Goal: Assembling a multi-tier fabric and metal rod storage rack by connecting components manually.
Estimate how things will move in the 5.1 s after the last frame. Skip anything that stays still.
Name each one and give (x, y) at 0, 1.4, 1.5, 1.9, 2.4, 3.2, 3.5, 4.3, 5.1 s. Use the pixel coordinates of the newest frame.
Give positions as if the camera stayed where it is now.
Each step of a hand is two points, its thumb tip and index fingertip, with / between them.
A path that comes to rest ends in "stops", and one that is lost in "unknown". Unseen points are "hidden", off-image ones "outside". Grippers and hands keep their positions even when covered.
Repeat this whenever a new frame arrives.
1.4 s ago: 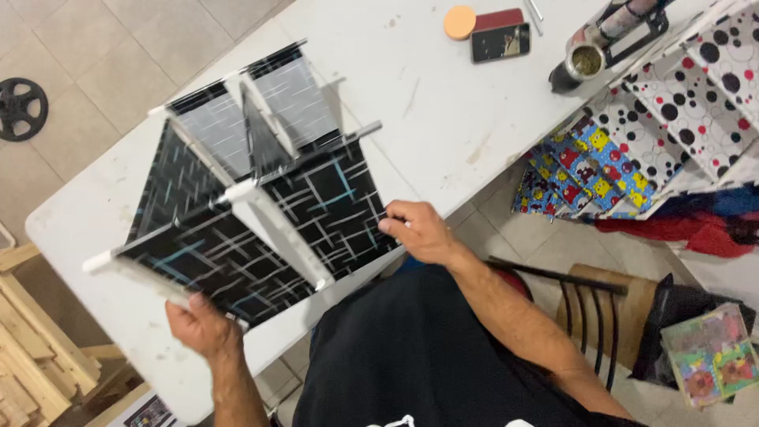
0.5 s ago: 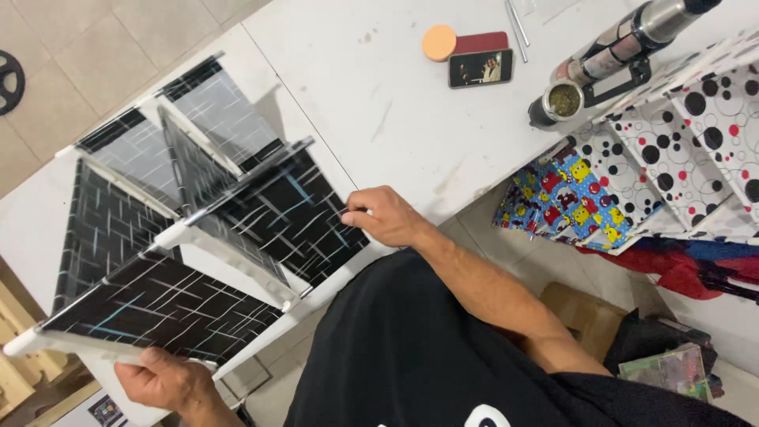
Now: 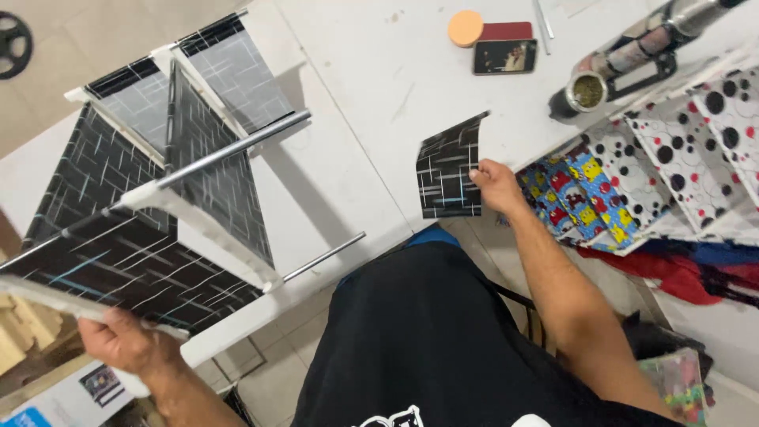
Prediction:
black fabric and metal rod rack: (136, 190) (266, 174) (271, 184) (280, 184) (271, 167) (260, 157) (243, 157) (263, 154) (256, 147)
small black patterned fabric panel: (451, 172) (413, 160) stops
small black patterned fabric panel: (237, 77) (300, 71) (306, 81) (310, 79) (301, 59) (315, 55) (332, 60) (351, 58) (347, 62)
small black patterned fabric panel: (136, 273) hidden hidden hidden hidden (267, 242) (220, 193) (243, 193) (226, 179)
short metal rod: (231, 148) (330, 253) (347, 270) (327, 272) (427, 144) (505, 41) stops
short metal rod: (323, 257) hidden hidden (382, 227) (374, 206) (378, 224) (381, 213) (404, 217) (408, 210)
fabric shelf tier with white ends: (213, 172) (305, 165) (312, 168) (321, 163) (304, 150) (305, 131) (295, 118) (318, 119) (315, 113)
left hand: (109, 309)/(119, 315) (368, 264)/(364, 240) (371, 253)/(367, 248) (376, 258)/(368, 251) (355, 241)/(347, 234) (324, 208)/(312, 193) (383, 221)/(371, 196) (387, 215)/(382, 221) (390, 209)/(376, 221)
right hand: (472, 171)/(487, 180) (371, 238)/(391, 230) (378, 245)/(402, 246) (393, 245)/(413, 243) (449, 174)/(444, 168) (392, 226)/(393, 214) (377, 214)/(392, 208) (406, 218)/(423, 207) (411, 216)/(424, 208)

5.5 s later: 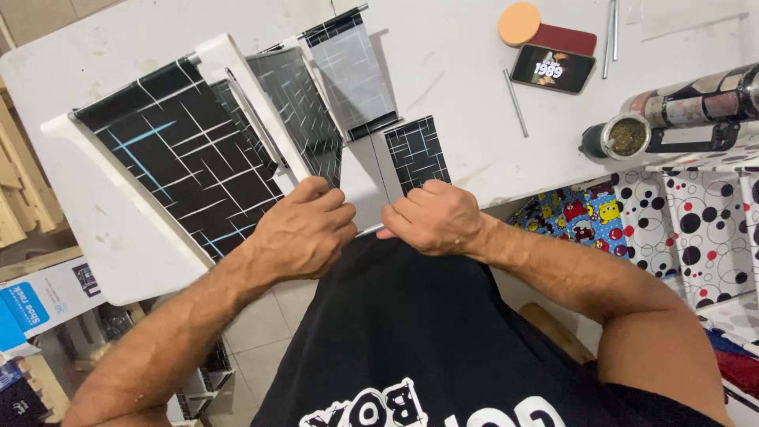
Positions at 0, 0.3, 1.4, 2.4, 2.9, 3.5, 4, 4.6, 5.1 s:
black fabric and metal rod rack: (219, 136) (228, 149) (188, 143) (195, 111) (196, 194) (259, 166) (235, 187) (186, 188) (181, 203)
small black patterned fabric panel: (350, 75) (331, 81) (321, 69) (366, 124) (333, 297) (358, 255) (319, 226) (467, 132) (414, 169)
small black patterned fabric panel: (178, 160) (191, 166) (123, 172) (67, 95) (118, 90) (169, 85) (175, 94) (143, 112) (141, 134)
short metal rod: (375, 229) (375, 234) hidden (501, 109) stops
short metal rod: hidden hidden hidden hidden hidden hidden (299, 195) (297, 201) (280, 195)
fabric shelf tier with white ends: (296, 113) (298, 116) (246, 121) (229, 104) (195, 182) (270, 154) (257, 139) (232, 165) (225, 173)
left hand: (350, 233)/(340, 237) (354, 232)/(340, 239) (301, 232)/(284, 236) (167, 168)/(144, 141) (13, 129)/(21, 115) (253, 297)/(248, 231) (267, 257)/(245, 231) (254, 247)/(236, 230) (244, 245)/(223, 229)
right hand: (377, 233)/(391, 215) (380, 233)/(407, 234) (446, 142)/(454, 148) (425, 162)/(402, 134) (372, 246)/(350, 260) (379, 246)/(359, 259) (377, 206)/(389, 212) (487, 104)/(486, 107) (428, 168)/(439, 157)

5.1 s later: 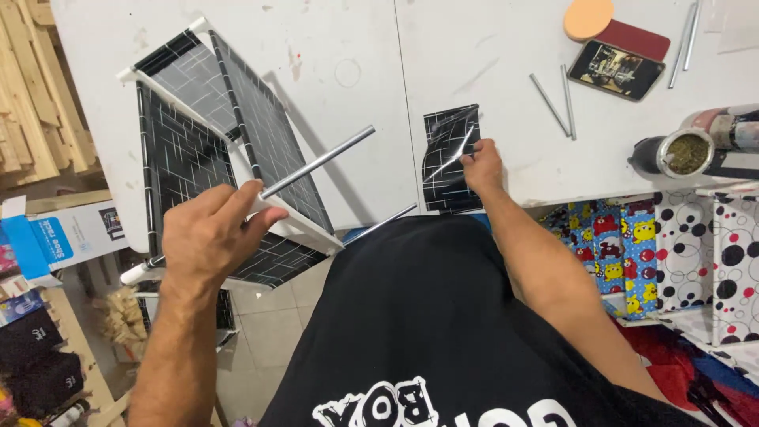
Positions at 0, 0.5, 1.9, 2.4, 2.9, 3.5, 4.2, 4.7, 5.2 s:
black fabric and metal rod rack: (219, 154) (241, 136) (291, 98) (327, 76) (327, 79) (326, 79) (306, 77) (290, 77) (336, 85)
small black patterned fabric panel: (190, 77) (213, 53) outside outside outside outside outside (286, 104) (320, 92)
short metal rod: (318, 161) (345, 164) (423, 190) (385, 197) (416, 182) (416, 180) (511, 111) stops
short metal rod: (379, 224) (398, 218) (411, 210) (411, 201) (411, 194) (413, 190) (426, 188) (404, 184) (428, 180)
fabric shelf tier with white ends: (267, 130) (291, 116) (350, 83) (398, 79) (390, 67) (385, 67) (369, 75) (365, 80) (407, 73)
left hand: (275, 207)/(257, 187) (297, 203)/(283, 182) (368, 206)/(361, 190) (369, 188)/(363, 180) (383, 186)/(382, 171) (382, 182)/(381, 169) (368, 170)/(364, 154) (384, 168)/(387, 159) (401, 177)/(416, 161)
right hand: (462, 158)/(476, 148) (454, 169)/(470, 153) (493, 146)/(476, 145) (392, 202)/(398, 221) (425, 189)/(436, 187) (427, 183)/(436, 190) (464, 150)/(467, 136) (399, 188)/(422, 193) (426, 184)/(435, 193)

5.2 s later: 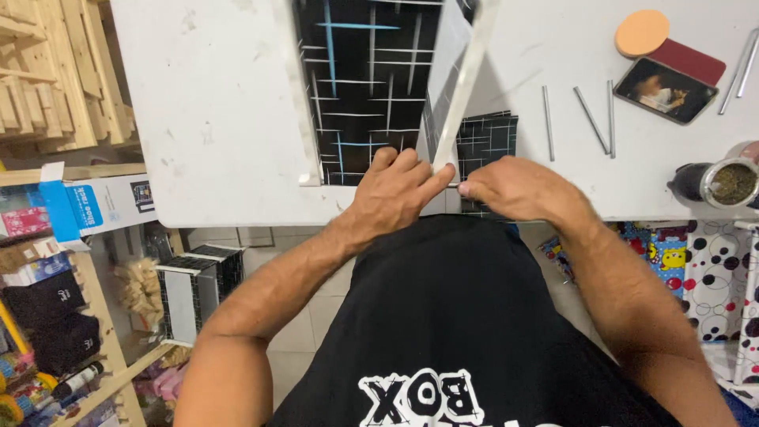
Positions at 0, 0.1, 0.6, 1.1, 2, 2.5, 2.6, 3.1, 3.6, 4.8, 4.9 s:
black fabric and metal rod rack: (379, 83) (358, 84) (371, 81) (295, 75) (333, 65) (312, 92) (312, 103) (320, 132) (328, 168) (322, 190) (323, 179)
small black patterned fabric panel: (365, 89) (344, 90) (354, 86) (266, 77) (306, 57) (297, 80) (298, 91) (310, 126) (314, 161) (318, 260) (321, 262)
short metal rod: (460, 185) (458, 186) (469, 186) (556, 132) (578, 127) stops
fabric shelf tier with white ends: (454, 77) (432, 79) (450, 78) (383, 54) (426, 54) (393, 70) (396, 77) (406, 112) (406, 155) (417, 177) (413, 160)
left hand: (435, 180)/(453, 166) (437, 183)/(446, 167) (442, 179)/(453, 168) (401, 174)/(406, 159) (388, 133)/(384, 137) (350, 154)/(350, 151) (355, 176)/(346, 188) (382, 243)/(368, 243) (364, 230)/(357, 195) (328, 170)/(305, 150) (331, 176)/(315, 160)
right hand: (458, 189)/(464, 199) (456, 183)/(482, 201) (470, 184)/(482, 195) (558, 157)/(560, 146) (396, 160)/(387, 129) (333, 187)/(362, 148) (348, 186)/(368, 187) (370, 253)/(383, 231) (374, 302)/(382, 257) (427, 100)/(383, 57) (422, 52)/(421, 71)

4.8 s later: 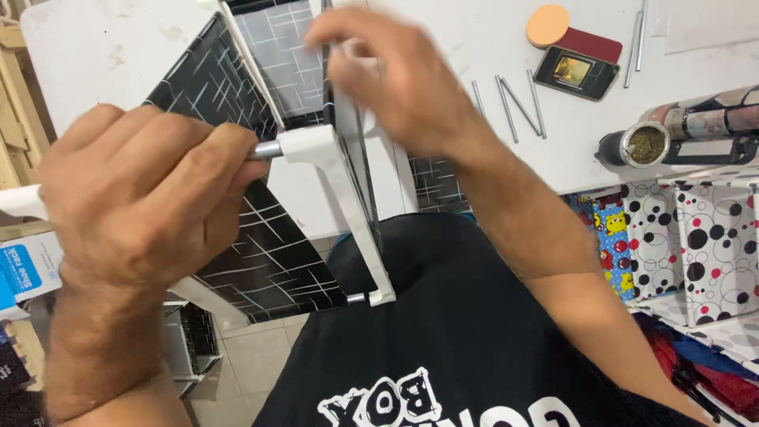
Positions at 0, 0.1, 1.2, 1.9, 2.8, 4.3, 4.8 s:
black fabric and metal rod rack: (261, 178) (263, 172) (247, 111) (290, 113) (284, 176) (190, 206) (89, 238)
small black patterned fabric panel: (267, 249) (270, 250) (205, 30) (284, 107) (271, 182) (201, 242) (69, 291)
fabric shelf tier with white ends: (353, 154) (353, 147) (346, 102) (388, 117) (361, 158) (396, 215) (376, 181)
left hand: (261, 154)/(238, 142) (265, 160)/(249, 149) (283, 86)/(271, 87) (310, 222)/(300, 230) (301, 155)/(283, 122) (98, 129)/(122, 120) outside
right hand: (341, 67)/(305, 47) (339, 37)/(349, 64) (346, 173)/(372, 92) (314, 263)/(341, 243) (328, 306)/(327, 277) (432, 215)/(386, 164) (400, 151)/(409, 141)

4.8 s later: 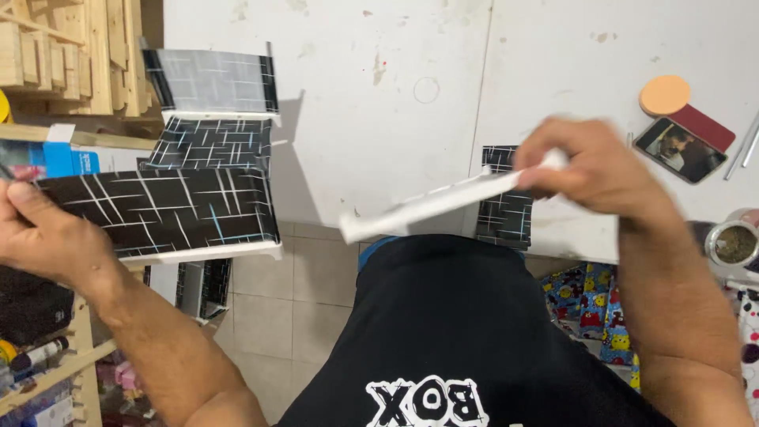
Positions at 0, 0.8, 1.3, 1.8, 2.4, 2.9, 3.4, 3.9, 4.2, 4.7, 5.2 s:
black fabric and metal rod rack: (196, 172) (251, 211) (264, 211) (329, 164) (356, 195) (350, 161) (310, 153) (351, 137) (423, 104) (470, 118) (432, 108)
small black patterned fabric panel: (166, 213) (244, 288) (246, 305) (332, 234) (361, 228) (422, 183) (517, 208) (511, 200) (539, 207) stops
fabric shelf tier with white ends: (451, 196) (454, 21) (421, 13) stops
left hand: (13, 184)/(33, 184) (123, 290)/(132, 281) (124, 288)/(141, 277) (296, 156)/(303, 132) (296, 195)/(263, 168) (308, 182)/(316, 194) (238, 206)/(244, 203) (303, 245)/(311, 233) (365, 204)/(383, 220) (392, 219)/(388, 205) (459, 194)/(423, 197)
right hand: (514, 180)/(522, 172) (347, 86)/(352, 69) (352, 112)/(357, 78) (366, 249)/(369, 204) (404, 241)/(410, 242) (470, 215)/(472, 220) (538, 204)/(530, 203) (517, 189)/(527, 187) (684, 70)/(607, 44) (423, 278)/(415, 290) (496, 210)/(506, 220)

